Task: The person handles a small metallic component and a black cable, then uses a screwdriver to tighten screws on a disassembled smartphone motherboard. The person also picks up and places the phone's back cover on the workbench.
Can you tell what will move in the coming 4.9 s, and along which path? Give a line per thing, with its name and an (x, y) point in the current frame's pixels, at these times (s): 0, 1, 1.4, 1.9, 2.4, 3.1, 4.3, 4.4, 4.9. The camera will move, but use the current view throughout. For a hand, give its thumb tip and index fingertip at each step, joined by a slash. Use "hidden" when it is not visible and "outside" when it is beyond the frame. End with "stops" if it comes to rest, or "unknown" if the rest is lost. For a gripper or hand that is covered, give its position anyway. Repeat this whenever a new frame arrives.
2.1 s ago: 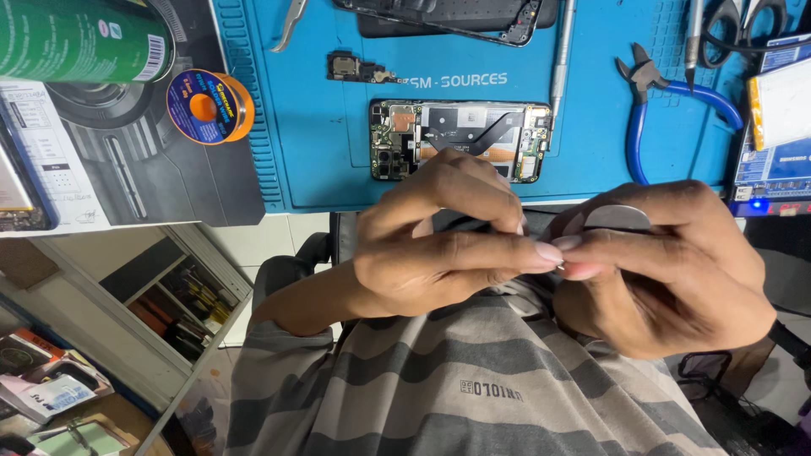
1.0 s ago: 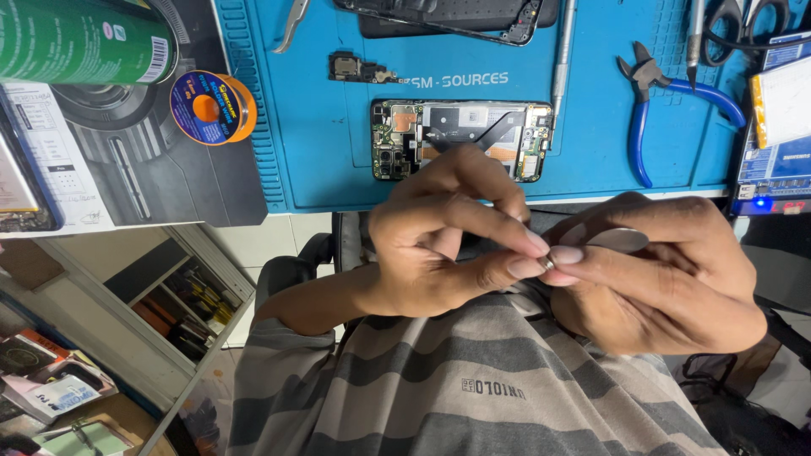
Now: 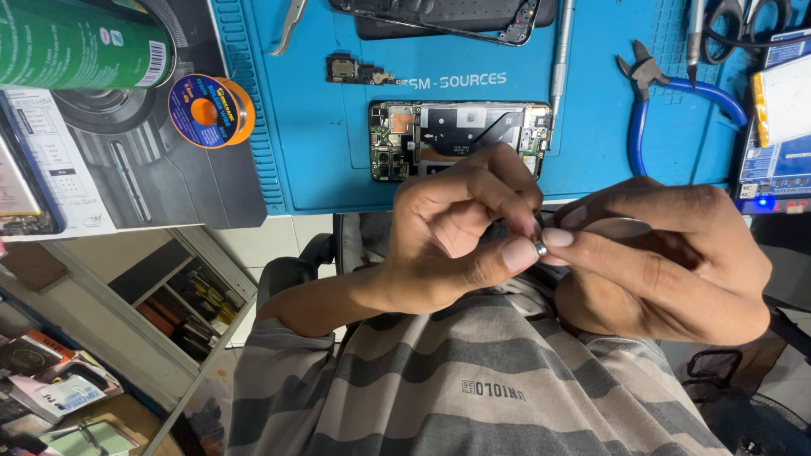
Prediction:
small metallic phone component: (540, 247) (538, 242) (543, 248) (554, 251) (558, 256) (548, 252) (562, 251) (560, 250) (560, 238)
gray teardrop-shaped prying pick: (617, 228) (612, 218) (612, 212) (617, 211) (627, 219) (618, 227) (623, 216) (623, 213) (619, 195)
left hand: (526, 258)/(522, 245) (523, 251)/(515, 247) (528, 259)/(520, 249) (533, 262)/(527, 250) (544, 270)/(538, 238) (540, 265)/(534, 236) (543, 266)/(545, 239) (545, 268)/(546, 238) (539, 264)/(542, 228)
right hand: (536, 246)/(564, 227) (535, 251)/(561, 220) (540, 255)/(573, 220) (557, 241)/(580, 220) (558, 246)/(585, 226) (551, 271)/(573, 235) (556, 249)/(584, 221) (556, 246)/(582, 220) (559, 233)/(584, 203)

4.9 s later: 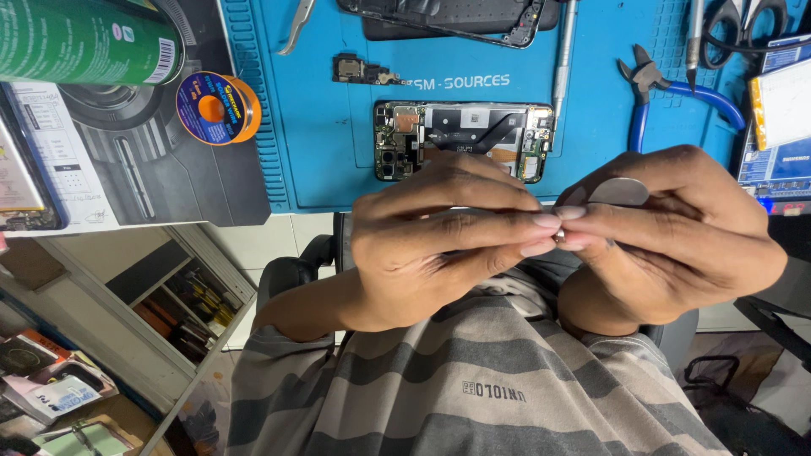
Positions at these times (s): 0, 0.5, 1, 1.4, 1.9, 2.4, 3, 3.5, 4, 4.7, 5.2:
small metallic phone component: (560, 236) (553, 232) (554, 268) (559, 280) (544, 285) (554, 283) (570, 272) (541, 229) (552, 247) hidden hidden
gray teardrop-shaped prying pick: (618, 194) (619, 203) (614, 229) (620, 238) (604, 247) (589, 232) (586, 216) (578, 254) (569, 290) (547, 284) (552, 288)
left hand: (539, 260)/(543, 224) (545, 249)/(541, 215) (557, 275)/(548, 255) (555, 283)/(542, 258) (537, 240)/(527, 261) (550, 261)/(536, 262) (555, 277)/(553, 264) (536, 245)/(533, 216) (530, 256)/(538, 234) (528, 266)/(536, 242) (536, 274)/(542, 250)
right hand: (558, 231)/(584, 201) (549, 229)/(583, 207) (546, 258)/(574, 240) (559, 277)/(578, 245) (529, 259)/(556, 254) (515, 288)/(542, 259) (566, 262)/(571, 236) (609, 211)/(634, 198) (559, 296)/(591, 279) (528, 287)/(556, 281) (522, 272)/(567, 281)

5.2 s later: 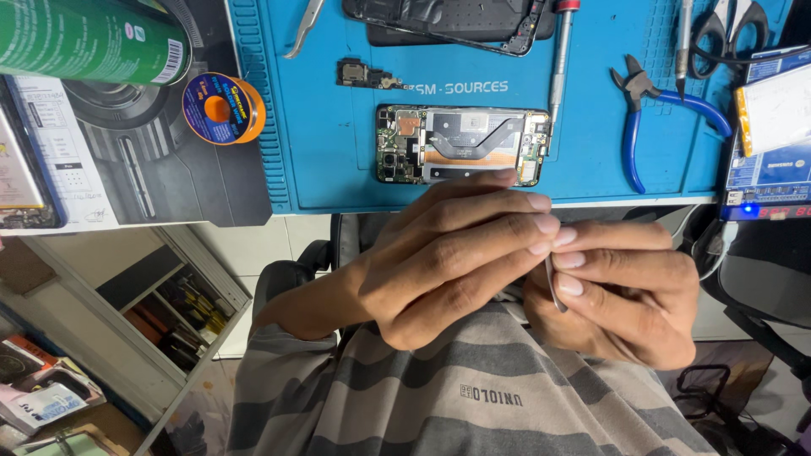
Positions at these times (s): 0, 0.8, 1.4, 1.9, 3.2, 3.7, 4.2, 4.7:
small metallic phone component: hidden (544, 231) (541, 239) (537, 248) hidden hidden (554, 225) (559, 229)
gray teardrop-shaped prying pick: (554, 281) (589, 246) (558, 273) (555, 279) (560, 259) (580, 172) (602, 77) (602, 77)
left hand: (540, 265)/(547, 240) (531, 239)/(535, 215) (527, 248)/(529, 239) (530, 254)/(537, 234) (520, 230)/(549, 230) (534, 212)/(528, 192) (546, 231)/(554, 200) (545, 229)/(564, 207)
right hand: (524, 267)/(569, 273) (573, 241)/(619, 231) (529, 259)/(579, 271) (521, 258)/(569, 270) (532, 241)/(583, 237) (606, 88)/(616, 50) (556, 224)/(576, 204) (560, 230)/(576, 212)

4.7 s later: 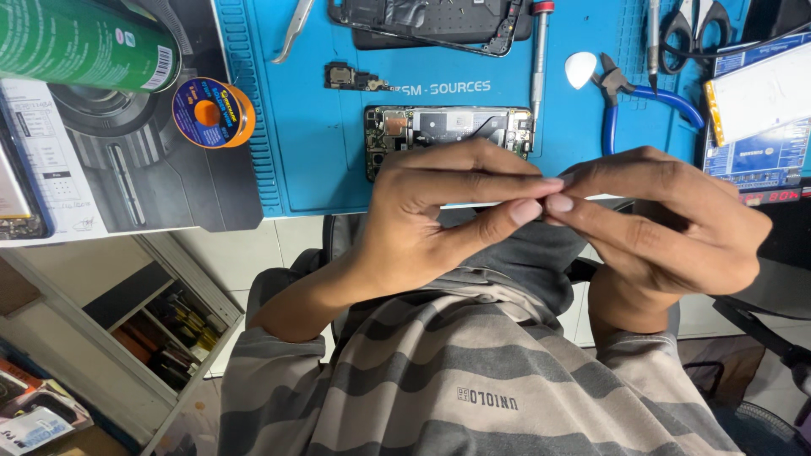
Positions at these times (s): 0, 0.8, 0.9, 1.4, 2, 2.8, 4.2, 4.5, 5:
left hand: (531, 214)/(547, 191) (524, 211)/(530, 201) (523, 212)/(529, 202) (517, 217)/(523, 208) (525, 222)/(530, 212) (532, 225)/(541, 213) (541, 256)/(554, 243) stops
right hand: (545, 215)/(558, 196) (537, 208)/(555, 191) (533, 211)/(554, 191) (527, 222)/(546, 199) (526, 225)/(548, 203) (542, 228)/(563, 205) (546, 252)/(567, 223) stops

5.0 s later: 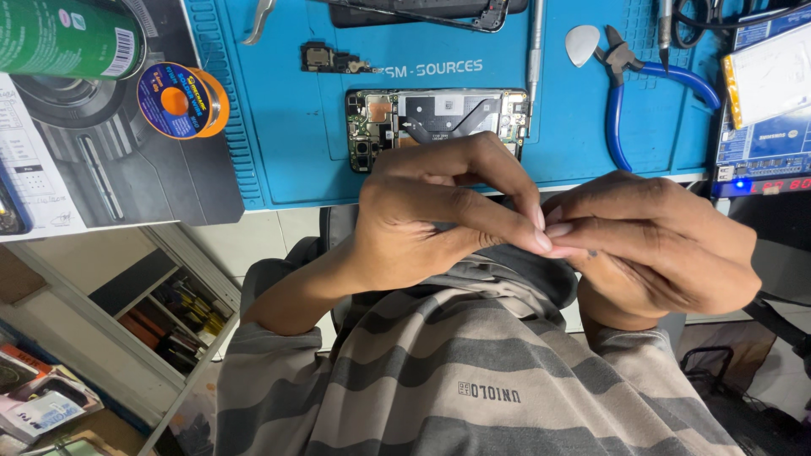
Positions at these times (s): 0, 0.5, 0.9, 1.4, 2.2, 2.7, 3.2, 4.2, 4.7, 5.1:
left hand: (536, 249)/(539, 245) (535, 254)/(543, 250) (534, 249)/(542, 245) (532, 247)/(536, 239) (530, 248)/(539, 231) (531, 251)/(536, 235) (531, 248)/(537, 237) (536, 246)/(539, 235) (537, 259)/(541, 245) (534, 272)/(540, 249)
right hand: (543, 245)/(568, 217) (548, 240)/(567, 216) (551, 232)/(561, 208) (543, 230)/(560, 205) (551, 218)/(567, 206) (549, 222)/(565, 208) (553, 227)/(565, 210) (549, 227)/(555, 211) (557, 235)/(553, 212) (555, 242)/(550, 218)

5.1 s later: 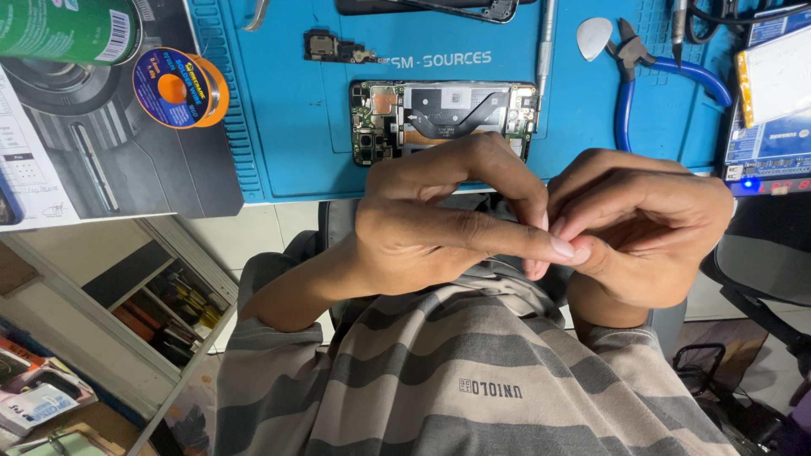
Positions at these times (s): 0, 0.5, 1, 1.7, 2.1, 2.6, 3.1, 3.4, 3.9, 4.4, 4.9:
small metallic phone component: hidden (561, 256) (560, 259) (558, 261) (559, 269) (563, 275) (564, 277) (565, 277) (567, 274) hidden hidden
left hand: (550, 273)/(562, 251) (552, 262)/(557, 243) (549, 266)/(553, 248) (552, 273)/(561, 248) (547, 283)/(554, 256) (544, 294)/(555, 260) (545, 298)/(558, 264) (546, 297)/(559, 263) (553, 291)/(561, 263) (553, 270)/(564, 257) (544, 266)/(550, 245)
right hand: (570, 242)/(565, 217) (572, 249)/(567, 223) (577, 252)/(568, 228) (553, 254)/(571, 224) (550, 267)/(580, 242) (557, 267)/(588, 247) (554, 280)/(586, 251) (551, 281)/(583, 249) (548, 278)/(578, 247) (562, 266)/(566, 235) (545, 257)/(572, 236)

